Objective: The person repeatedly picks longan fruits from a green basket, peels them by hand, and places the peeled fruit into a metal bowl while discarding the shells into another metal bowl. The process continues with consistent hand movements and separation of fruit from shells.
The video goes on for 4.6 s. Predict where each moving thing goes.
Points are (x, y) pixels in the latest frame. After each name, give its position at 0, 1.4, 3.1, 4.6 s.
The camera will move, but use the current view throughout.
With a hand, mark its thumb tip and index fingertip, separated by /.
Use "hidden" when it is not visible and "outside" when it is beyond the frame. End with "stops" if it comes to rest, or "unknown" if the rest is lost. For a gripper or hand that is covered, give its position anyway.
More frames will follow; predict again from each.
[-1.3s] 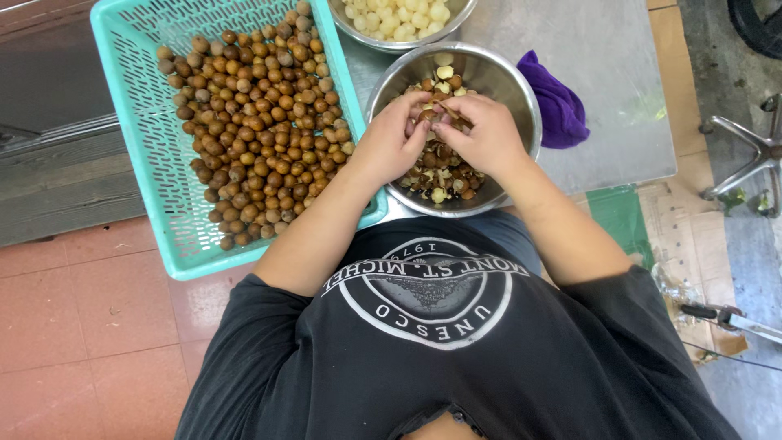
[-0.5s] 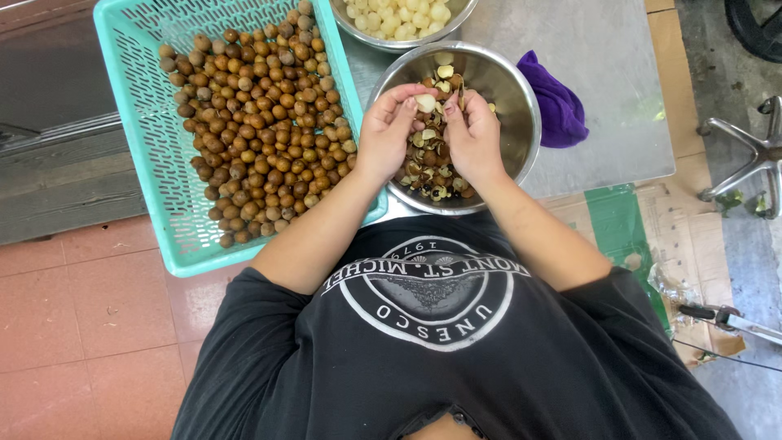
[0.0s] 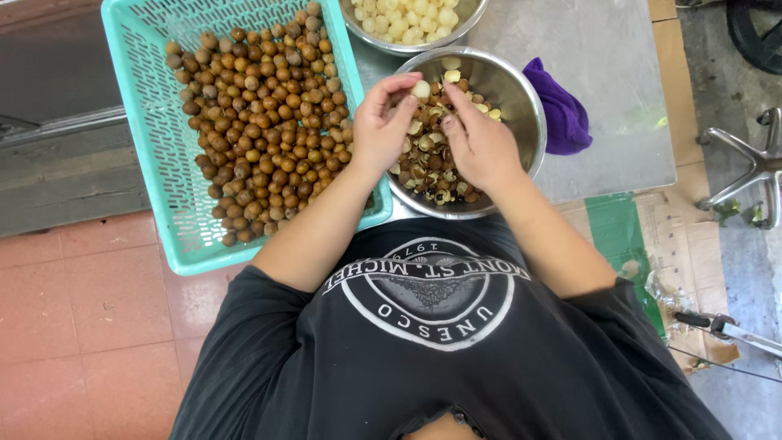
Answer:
thin wooden pitting tool: hidden hidden (474, 72) (556, 150)
longan fruit: (420, 89) (436, 101) hidden hidden
left hand: (413, 99)/(413, 82) (433, 94)/(435, 83) (299, 142)/(302, 125) (405, 95)/(428, 94)
right hand: (446, 124)/(447, 90) (438, 106)/(428, 86) (473, 85)/(475, 51) (449, 129)/(426, 92)

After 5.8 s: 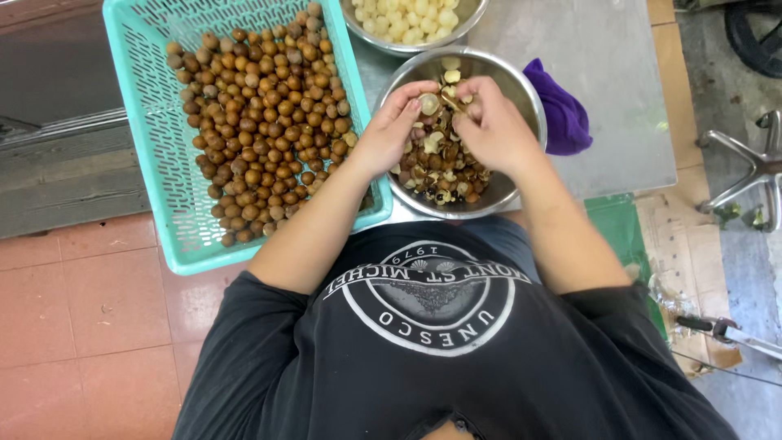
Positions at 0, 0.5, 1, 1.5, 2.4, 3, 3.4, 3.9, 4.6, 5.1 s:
thin wooden pitting tool: (455, 105) (451, 114) (440, 132) (452, 119) (450, 126) (452, 113) (454, 110) (454, 109) (457, 107) (479, 95)
longan fruit: (429, 104) (434, 105) (427, 121) (436, 114) (425, 117) (437, 115) (430, 97) (439, 115) (430, 103) (436, 114)
left hand: (419, 100)/(434, 87) (429, 111)/(436, 90) (423, 105)/(422, 121) (431, 124)/(436, 107) (422, 100)/(428, 135) (427, 124)/(438, 104) (423, 110)/(428, 82) (434, 116)/(434, 100) (416, 103)/(423, 91) (424, 107)/(433, 95)
right hand: (460, 114)/(462, 93) (459, 122)/(453, 116) (441, 140)/(448, 134) (452, 127)/(458, 122) (460, 131)/(453, 146) (445, 113)/(447, 107) (447, 127)/(453, 126) (453, 116)/(448, 101) (448, 117)/(453, 114) (452, 109)/(450, 106)

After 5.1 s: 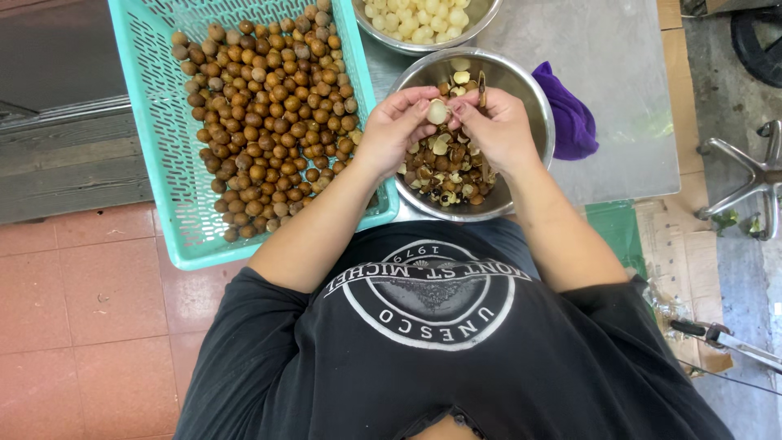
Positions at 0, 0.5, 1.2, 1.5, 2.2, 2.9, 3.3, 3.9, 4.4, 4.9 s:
thin wooden pitting tool: (481, 93) (455, 117) hidden hidden hidden hidden (565, 155) (494, 137) (450, 125) (444, 117)
longan fruit: (437, 111) (434, 102) (461, 76) hidden hidden hidden hidden hidden hidden hidden
longan fruit: hidden hidden hidden hidden hidden (409, 98) (426, 106) (436, 122) (433, 109) (427, 104)
left hand: (425, 104)/(434, 92) (423, 102)/(429, 89) (418, 97)/(427, 94) (431, 135)/(438, 116) (256, 163)/(252, 153) (398, 98)/(420, 79) (420, 105)/(434, 92) (439, 136)/(445, 130) (427, 117)/(435, 93) (424, 116)/(424, 89)
right hand: (454, 107)/(451, 103) (458, 124)/(448, 83) (472, 92)/(470, 59) (492, 2)/outside (487, 95)/(476, 73) (449, 130)/(431, 87) (456, 130)/(431, 95) (454, 109)/(444, 85) (457, 142)/(460, 125) (453, 127)/(447, 119)

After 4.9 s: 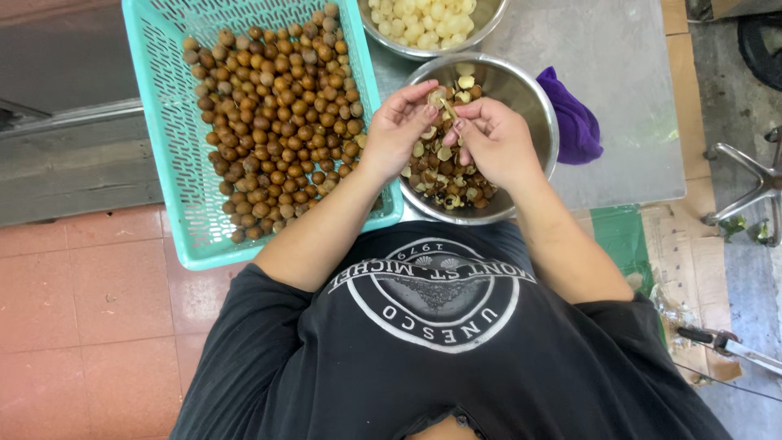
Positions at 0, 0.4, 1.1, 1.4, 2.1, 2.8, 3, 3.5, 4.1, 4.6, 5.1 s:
thin wooden pitting tool: (452, 112) (451, 111) (453, 121) (452, 120) (447, 130) (521, 174) (501, 159) (449, 118) (476, 91) (456, 111) (475, 101)
longan fruit: (436, 99) (440, 102) (438, 116) (445, 117) (437, 126) (433, 115) (446, 119) (440, 122) (444, 108) stops
left hand: (432, 111)/(434, 85) (439, 111)/(440, 86) (433, 94)/(443, 110) (440, 113)/(442, 115) (434, 115)/(425, 139) (430, 91)/(431, 141) (439, 115)/(449, 117) (441, 124)/(446, 99) (438, 117)/(444, 93) (437, 115)/(442, 100) (431, 107)/(441, 95)
right hand: (461, 123)/(455, 115) (456, 120)/(453, 115) (453, 128)/(462, 126) (455, 128)/(465, 127) (452, 140)/(455, 134) (468, 125)/(463, 141) (470, 131)/(469, 142) (457, 125)/(450, 110) (465, 95)/(471, 91) (457, 115)/(453, 101) (465, 111)/(470, 112)

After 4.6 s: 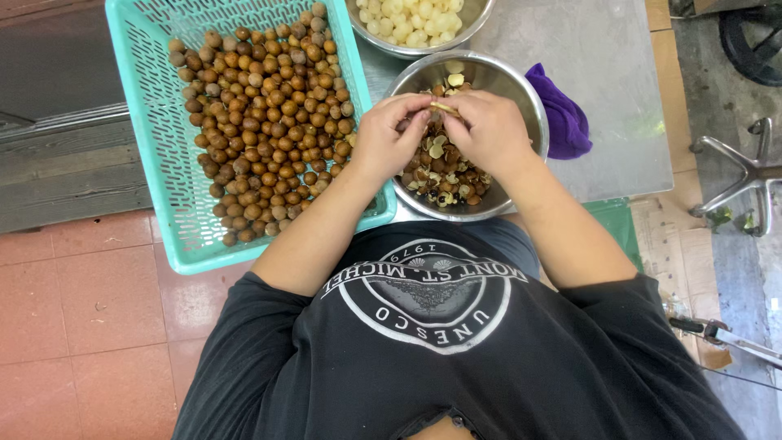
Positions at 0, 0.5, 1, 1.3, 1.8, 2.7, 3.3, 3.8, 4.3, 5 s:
thin wooden pitting tool: (445, 109) (464, 98) (516, 104) hidden hidden hidden hidden hidden hidden hidden
longan fruit: (434, 111) (431, 110) (422, 106) (431, 107) (432, 115) (427, 116) (436, 114) (438, 117) (436, 128) (435, 124)
left hand: (426, 113)/(430, 98) (420, 105)/(429, 92) (425, 113)/(427, 89) (434, 123)/(433, 86) (435, 123)/(434, 101) (428, 117)/(428, 99) (436, 127)/(420, 71) (444, 127)/(438, 99) (443, 137)/(426, 65) (439, 139)/(427, 67)
right hand: (446, 112)/(441, 98) (453, 108)/(459, 109) (495, 111)/(485, 117) (476, 115)/(459, 98) (454, 134)/(440, 107) (448, 117)/(439, 96) (457, 120)/(444, 99) (454, 131)/(440, 106) (456, 133)/(441, 115) (456, 132)/(447, 115)

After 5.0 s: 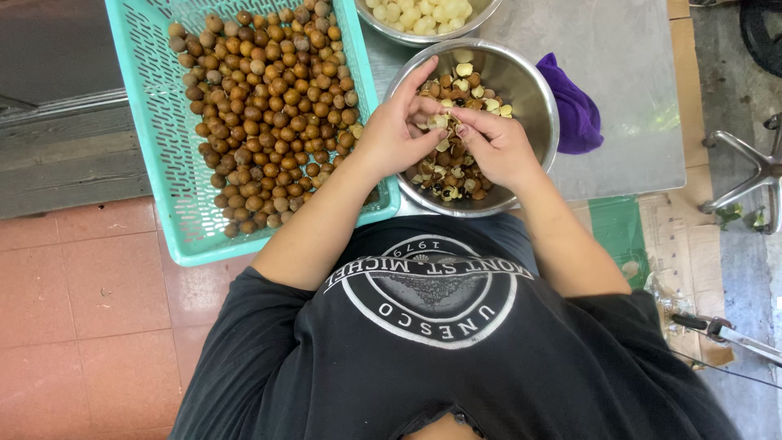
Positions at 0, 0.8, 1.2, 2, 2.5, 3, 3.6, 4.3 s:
thin wooden pitting tool: hidden hidden hidden hidden hidden (574, 160) (516, 133) (461, 108)
longan fruit: (439, 121) (427, 105) hidden hidden hidden hidden hidden hidden
longan fruit: hidden hidden hidden hidden (417, 101) (440, 102) (451, 124) (445, 98)
left hand: (442, 136)/(430, 62) (431, 113)/(431, 74) (414, 71)/(411, 39) (326, 163)/(328, 150) (401, 98)/(420, 89) (431, 93)/(448, 101) (447, 121)/(457, 137) (437, 104)/(450, 87)
right hand: (459, 129)/(451, 111) (477, 120)/(473, 97) (469, 151)/(477, 115) (474, 158)/(461, 146) (452, 141)/(440, 104) (469, 126)/(449, 91) (493, 97)/(488, 78) (465, 119)/(461, 110)

